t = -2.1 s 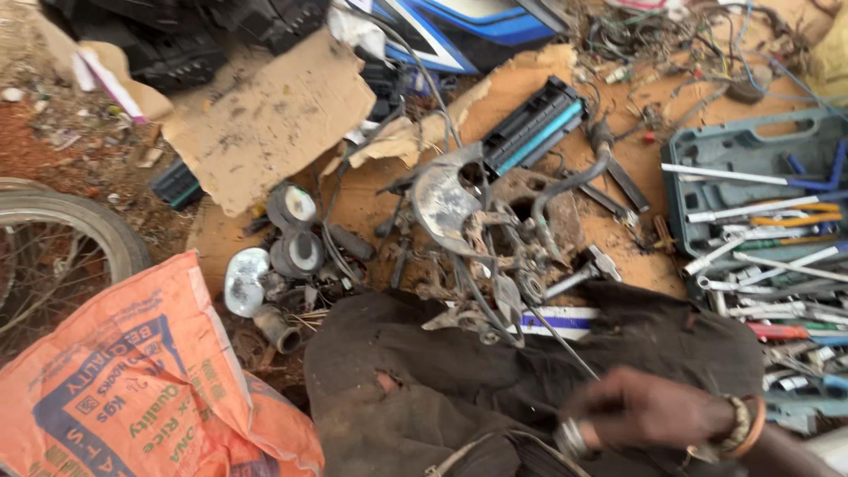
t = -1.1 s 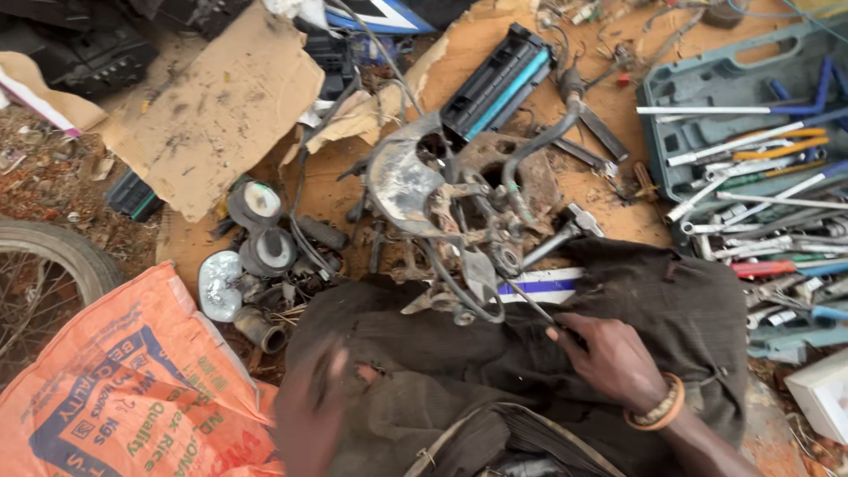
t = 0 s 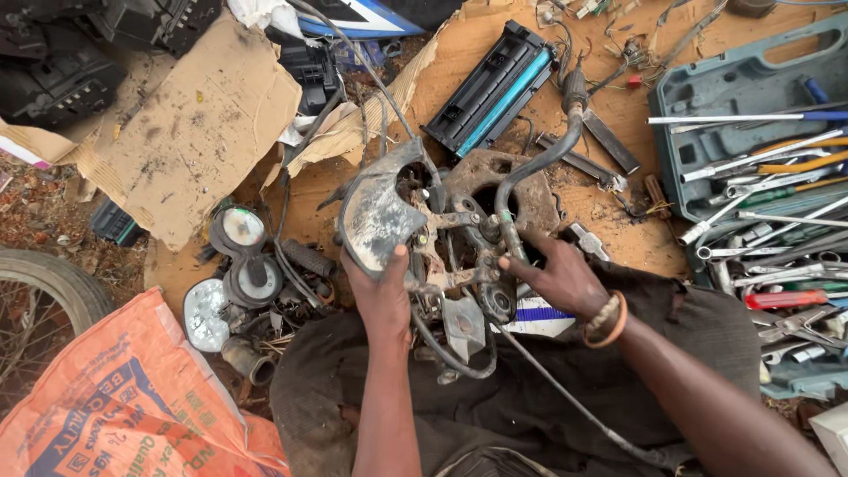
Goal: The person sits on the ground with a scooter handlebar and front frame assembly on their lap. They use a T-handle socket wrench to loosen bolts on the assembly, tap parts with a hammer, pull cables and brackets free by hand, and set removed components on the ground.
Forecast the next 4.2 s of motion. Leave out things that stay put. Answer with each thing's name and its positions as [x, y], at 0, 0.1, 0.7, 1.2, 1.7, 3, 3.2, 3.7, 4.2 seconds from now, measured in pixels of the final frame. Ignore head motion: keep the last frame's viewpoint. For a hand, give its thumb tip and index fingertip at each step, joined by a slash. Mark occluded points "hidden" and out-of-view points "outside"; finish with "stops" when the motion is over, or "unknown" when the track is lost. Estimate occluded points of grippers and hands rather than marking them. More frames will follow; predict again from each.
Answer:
rusty scooter front frame assembly with cables: [424, 245] [426, 247] [432, 250] [452, 242] [438, 208] [429, 232] [434, 234] [433, 227] [453, 215]
bent metal handlebar with rubber grip: [537, 166] [539, 166] [595, 163] [590, 124] [123, 240] [169, 252] stops
left hand: [399, 243]/[350, 233] [403, 249]/[352, 236] [403, 266]/[356, 245] [432, 249]/[391, 231] [453, 242]/[431, 218] [401, 239]/[351, 219] [397, 242]/[356, 222] [385, 233]/[362, 217] [430, 180]/[366, 138]
right hand: [503, 264]/[525, 231] [509, 262]/[522, 233] [612, 179]/[607, 171] [633, 285]/[647, 247] [202, 272]/[185, 215] [553, 374]/[561, 329] [536, 392]/[540, 340] [582, 405]/[567, 341] [653, 312]/[623, 267]

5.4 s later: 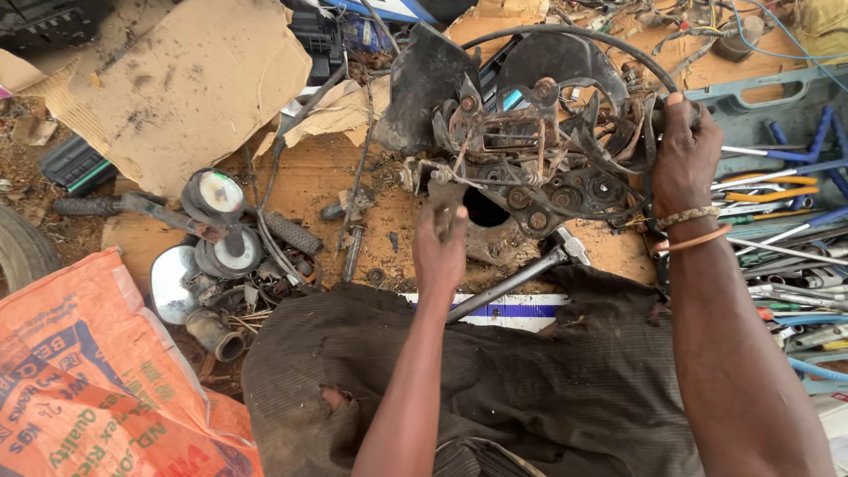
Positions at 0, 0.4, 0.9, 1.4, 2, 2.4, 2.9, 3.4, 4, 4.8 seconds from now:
rusty scooter front frame assembly with cables: [530, 133] [540, 136] [501, 177] outside hidden hidden hidden hidden hidden hidden
dirty metal lever bracket with black rubber tip: [347, 205] [347, 205] [347, 205] [347, 205] [347, 205] [347, 205] [347, 205] [347, 205] [347, 205] [365, 194]
left hand: [466, 209]/[441, 193] [471, 149]/[436, 140] [475, 229]/[468, 210] outside [313, 473]/[263, 455] outside/[365, 465] outside/[381, 468] [365, 238]/[360, 232] [291, 226]/[295, 225] [375, 204]/[363, 175]
right hand: [677, 97]/[661, 112] [683, 118]/[687, 123] [586, 220]/[582, 201] outside [496, 336]/[486, 318] [491, 402]/[487, 379] [482, 450]/[475, 428] [475, 393]/[474, 376] [420, 255]/[428, 228] [492, 352]/[492, 335]

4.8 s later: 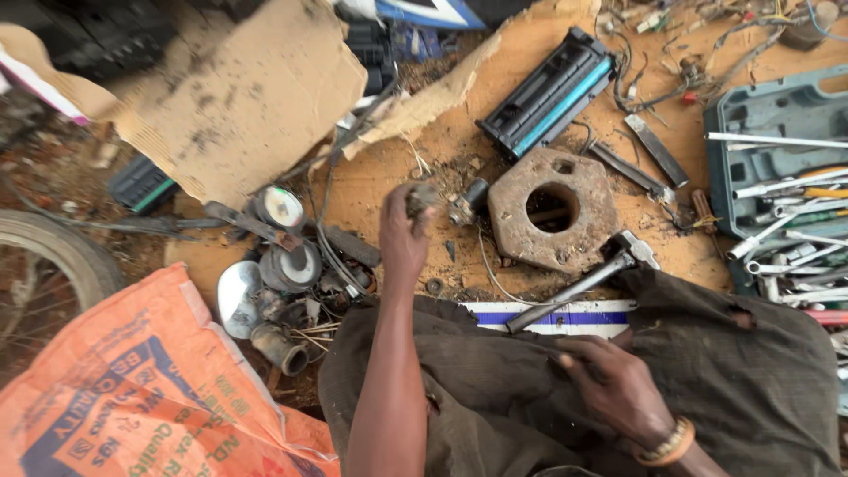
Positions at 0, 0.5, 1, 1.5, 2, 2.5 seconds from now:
dirty metal lever bracket with black rubber tip: [420, 203] [492, 255] [426, 235] [338, 256] [361, 251] [385, 277]
black cylindrical switch with wire: [469, 201] [469, 201] [469, 201] [430, 172] [428, 192] [428, 192]
left hand: [429, 212]/[416, 183] [499, 270]/[482, 231] [423, 237]/[413, 223] [334, 264]/[322, 252] [367, 259]/[349, 241] [397, 265]/[363, 263]
right hand: [562, 361]/[560, 343] [528, 318]/[534, 289] [516, 328]/[529, 298] [420, 188]/[427, 201] [457, 343]/[455, 323] [730, 228]/[736, 225]

